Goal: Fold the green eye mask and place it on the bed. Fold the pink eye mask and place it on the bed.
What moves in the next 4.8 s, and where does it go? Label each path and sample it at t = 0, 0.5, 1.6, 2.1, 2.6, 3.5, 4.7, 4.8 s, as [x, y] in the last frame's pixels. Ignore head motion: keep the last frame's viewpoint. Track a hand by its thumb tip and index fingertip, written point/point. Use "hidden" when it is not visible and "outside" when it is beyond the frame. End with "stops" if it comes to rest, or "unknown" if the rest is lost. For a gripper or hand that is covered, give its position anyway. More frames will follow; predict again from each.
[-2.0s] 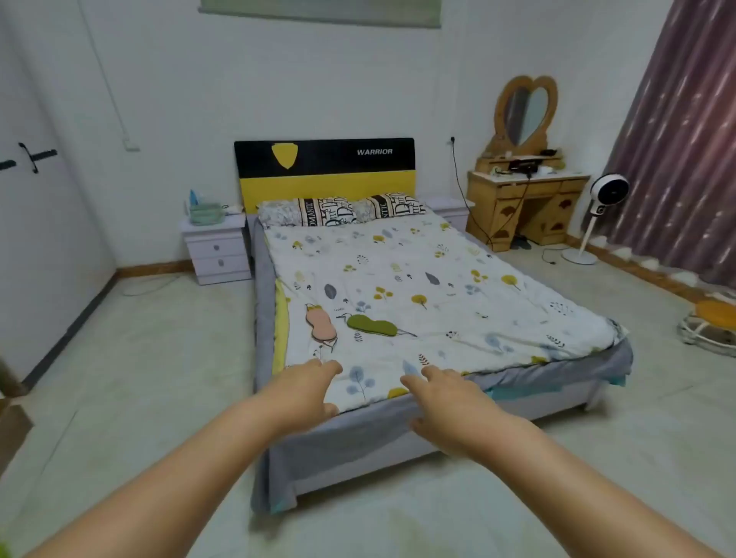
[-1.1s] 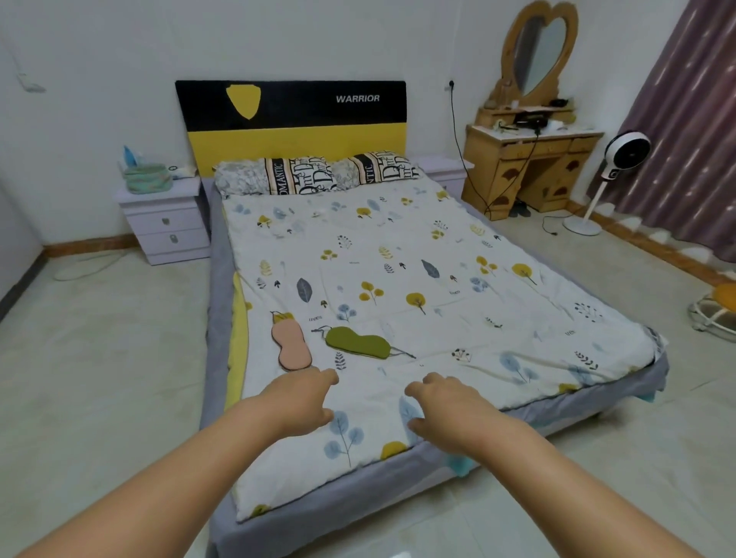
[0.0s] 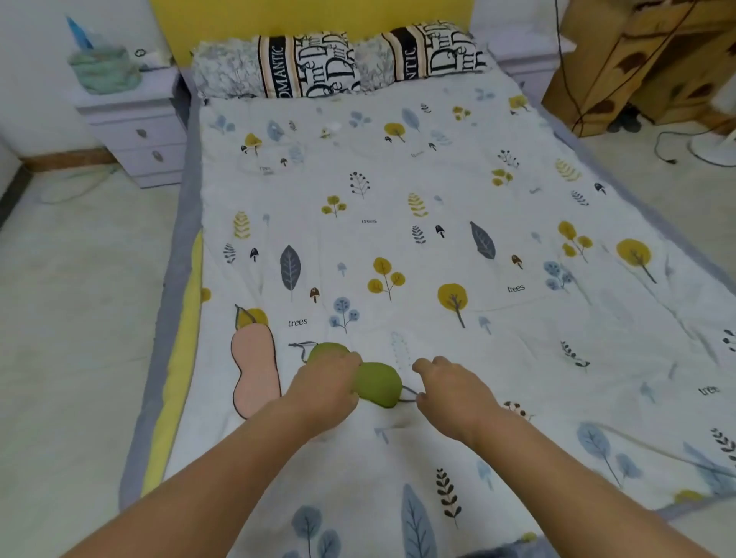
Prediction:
green eye mask with cream lining: [363, 377] [358, 374] [372, 369] [347, 361] [364, 363] [373, 358] stops
pink eye mask with gray lining: [256, 369] [256, 369] [256, 369] [256, 369] [256, 369] [256, 369] [272, 377] [276, 374]
left hand: [351, 386]/[353, 364] [338, 366]/[345, 351] [345, 354]/[337, 343] [334, 339]/[341, 347] [348, 350]/[353, 344] [364, 353]/[358, 336] [254, 382]/[258, 386] [249, 378]/[248, 372]
right hand: [424, 388]/[416, 368] [394, 372]/[391, 360] [406, 356]/[412, 348] [337, 371]/[333, 355] [375, 341]/[371, 352] [372, 352]/[382, 335] [290, 376]/[294, 372] [296, 372]/[296, 368]

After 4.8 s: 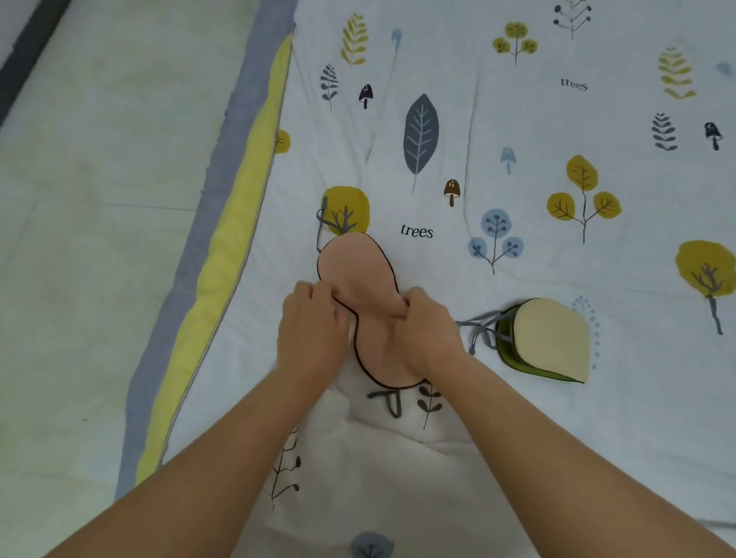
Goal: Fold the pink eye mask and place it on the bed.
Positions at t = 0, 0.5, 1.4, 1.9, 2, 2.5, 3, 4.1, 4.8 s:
green eye mask with cream lining: [545, 339] [545, 339] [545, 339] [545, 339] [545, 339] [545, 339] [545, 339] hidden [586, 378]
pink eye mask with gray lining: [370, 309] [402, 316] [345, 317] [394, 318] [391, 320] [384, 327] [392, 337] [555, 347] [587, 351]
left hand: [328, 303]/[327, 292] [362, 274]/[355, 269] [342, 303]/[330, 290] [297, 287]/[309, 284] [298, 274]/[305, 265] [375, 311]/[367, 272] [381, 305]/[366, 304] [532, 309]/[512, 297] [553, 297]/[526, 297]
right hand: [404, 317]/[401, 308] [449, 297]/[449, 295] [367, 319]/[337, 291] [418, 291]/[430, 284] [410, 293]/[432, 277] [387, 321]/[407, 276] [407, 307]/[409, 294] [569, 318]/[580, 297] [578, 297]/[606, 310]

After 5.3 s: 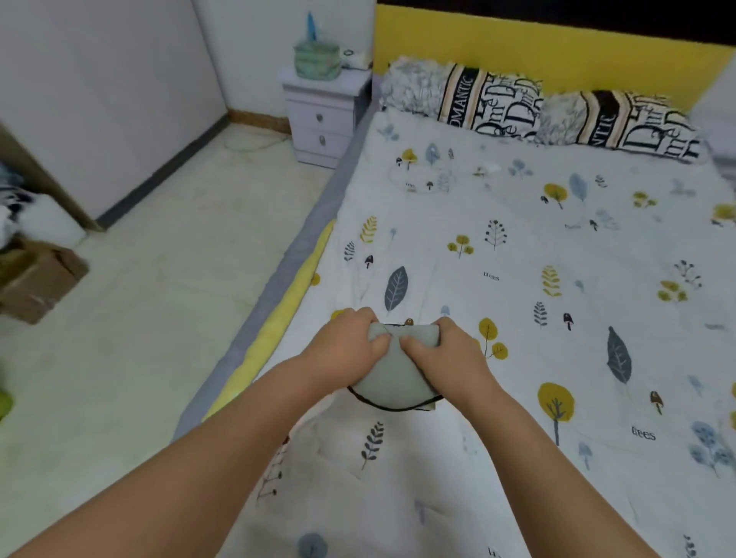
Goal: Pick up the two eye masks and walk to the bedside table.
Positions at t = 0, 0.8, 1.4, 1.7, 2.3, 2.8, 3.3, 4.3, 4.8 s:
green eye mask with cream lining: [400, 388] outside outside outside outside outside [59, 17] outside outside
pink eye mask with gray lining: [394, 369] outside outside outside outside outside [76, 22] [222, 4] [261, 0]
left hand: [385, 327]/[376, 324] outside outside outside outside outside outside/[89, 2] outside outside
right hand: [400, 330]/[419, 337] outside outside outside outside outside outside/[94, 5] outside outside

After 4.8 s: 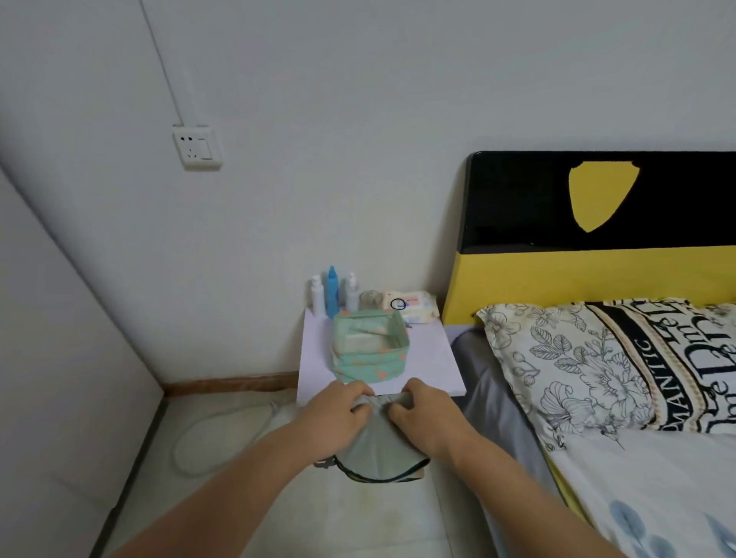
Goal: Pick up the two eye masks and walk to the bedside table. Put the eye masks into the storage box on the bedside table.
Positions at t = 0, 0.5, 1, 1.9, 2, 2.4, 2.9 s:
green eye mask with cream lining: [382, 460] [379, 351] [388, 318] hidden hidden hidden hidden
pink eye mask with gray lining: [381, 442] [376, 342] [385, 313] [370, 358] [370, 360] [371, 360] [371, 336]
left hand: [367, 401]/[374, 388] [369, 317]/[375, 314] [379, 295]/[381, 295] [365, 341]/[364, 342] [364, 343]/[364, 344] [363, 342]/[364, 342] [363, 319]/[365, 323]
right hand: [388, 400]/[405, 406] [382, 314]/[390, 318] [388, 293]/[390, 293] [372, 343]/[374, 345] [372, 345]/[374, 347] [373, 345]/[375, 347] [372, 322]/[371, 325]

